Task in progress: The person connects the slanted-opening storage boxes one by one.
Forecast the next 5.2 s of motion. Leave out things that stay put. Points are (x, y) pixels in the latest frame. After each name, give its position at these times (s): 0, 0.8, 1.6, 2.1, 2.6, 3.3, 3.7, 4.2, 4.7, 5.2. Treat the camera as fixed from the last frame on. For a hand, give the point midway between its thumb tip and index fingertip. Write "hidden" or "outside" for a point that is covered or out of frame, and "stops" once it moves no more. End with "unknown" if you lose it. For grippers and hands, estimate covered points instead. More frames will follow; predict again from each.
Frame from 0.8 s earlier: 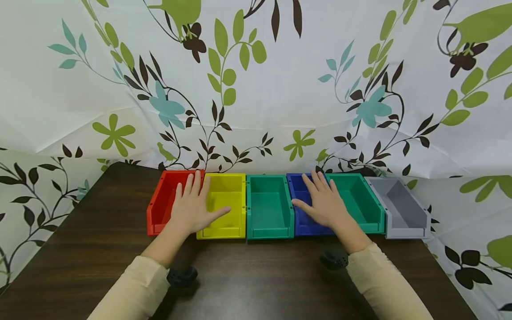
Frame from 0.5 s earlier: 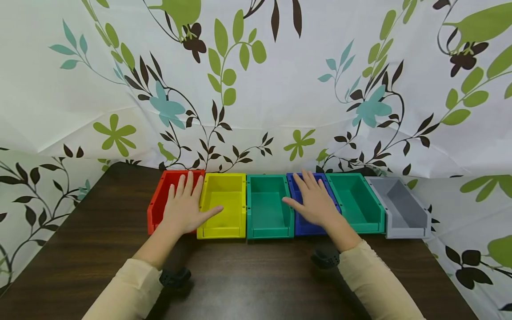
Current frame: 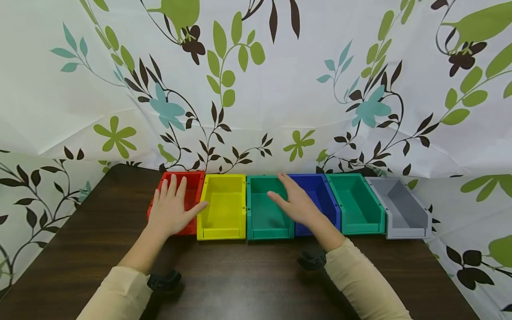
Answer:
yellow storage bin: (223, 206) (223, 206) (218, 205) (217, 205) (218, 200) (222, 191) stops
left hand: (189, 191) (150, 194) (145, 195) stops
right hand: (271, 184) (247, 184) (237, 188) (232, 191) (233, 187) (239, 182) (237, 183) (238, 182) stops

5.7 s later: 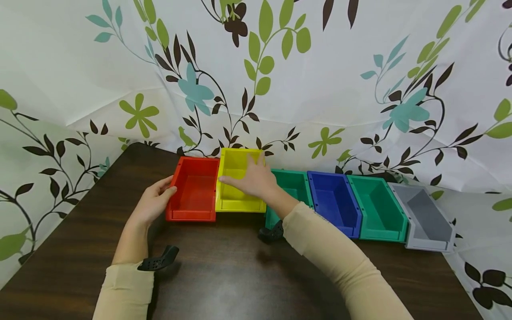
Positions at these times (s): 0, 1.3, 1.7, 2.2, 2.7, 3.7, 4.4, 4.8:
yellow storage bin: (242, 180) (241, 190) (242, 190) (241, 191) (241, 191) (241, 192) (239, 195) (235, 198)
left hand: (169, 182) (170, 181) (169, 181) (168, 181) (169, 181) (215, 178) (214, 181) (209, 183)
right hand: (233, 164) (214, 186) (213, 187) unknown

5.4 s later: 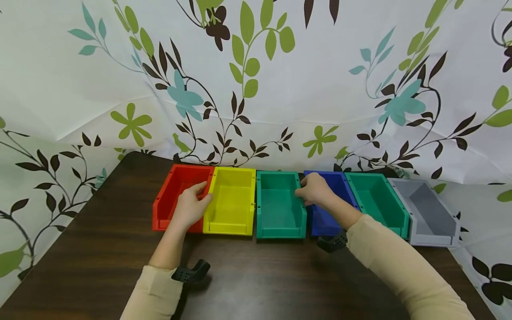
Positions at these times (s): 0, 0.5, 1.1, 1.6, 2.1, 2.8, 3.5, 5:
green storage bin: (281, 204) (283, 196) (281, 194) (279, 194) (279, 194) (279, 195) (278, 200) (272, 202)
right hand: (298, 189) (303, 184) (300, 180) (273, 176) (253, 192) (251, 197) (251, 204) (333, 180)

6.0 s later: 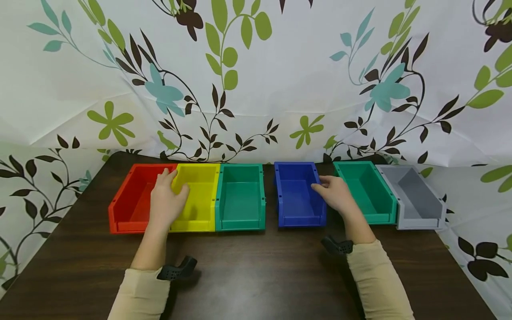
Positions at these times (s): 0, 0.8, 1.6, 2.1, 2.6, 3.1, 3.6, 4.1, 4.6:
blue storage bin: (300, 195) (299, 193) (294, 185) (292, 187) (288, 186) (287, 187) stops
left hand: (174, 178) (214, 189) stops
right hand: (317, 181) (317, 183) (314, 175) (311, 176) (307, 173) (277, 180) (261, 193) stops

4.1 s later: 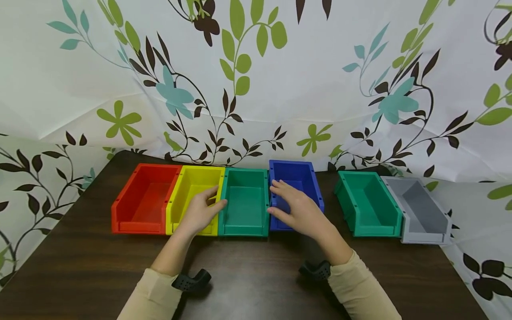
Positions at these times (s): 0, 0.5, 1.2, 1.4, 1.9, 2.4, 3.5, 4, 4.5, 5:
red storage bin: (146, 198) (146, 198) (146, 198) (146, 198) (146, 198) (145, 200) (122, 197) (113, 197) stops
yellow storage bin: (195, 200) (195, 200) (195, 200) (195, 200) (195, 200) (195, 201) (171, 198) (163, 199) stops
green storage bin: (244, 202) (244, 202) (244, 201) (244, 201) (244, 201) (244, 202) (220, 200) (211, 201) stops
blue storage bin: (295, 196) (294, 198) (293, 199) (294, 199) (292, 202) (292, 204) (268, 202) (260, 203) stops
green storage bin: (369, 204) (369, 204) (369, 204) (369, 204) (369, 204) (369, 204) (365, 204) (360, 202) (339, 202) (321, 203)
gray storage bin: (418, 210) (418, 210) (418, 210) (418, 210) (418, 210) (418, 210) (418, 210) (415, 210) (392, 204) (372, 204)
right hand: (268, 202) (266, 202) (262, 203) (262, 203) (260, 207) (261, 210) (376, 186) (379, 190) (356, 190) (336, 193)

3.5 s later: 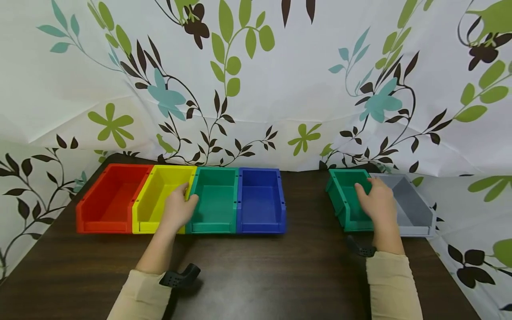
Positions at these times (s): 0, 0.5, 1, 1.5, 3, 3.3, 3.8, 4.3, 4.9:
green storage bin: (354, 200) (350, 199) (330, 198) (312, 200) (306, 201) (305, 197) (305, 191) stops
gray storage bin: (407, 205) (401, 204) (379, 199) (360, 199) (365, 199) stops
left hand: (185, 189) (180, 188) (202, 187) (222, 195) (229, 197) unknown
right hand: (365, 182) (367, 186) (346, 186) (326, 190) (326, 196) (325, 193) (326, 189) (323, 186) (308, 183)

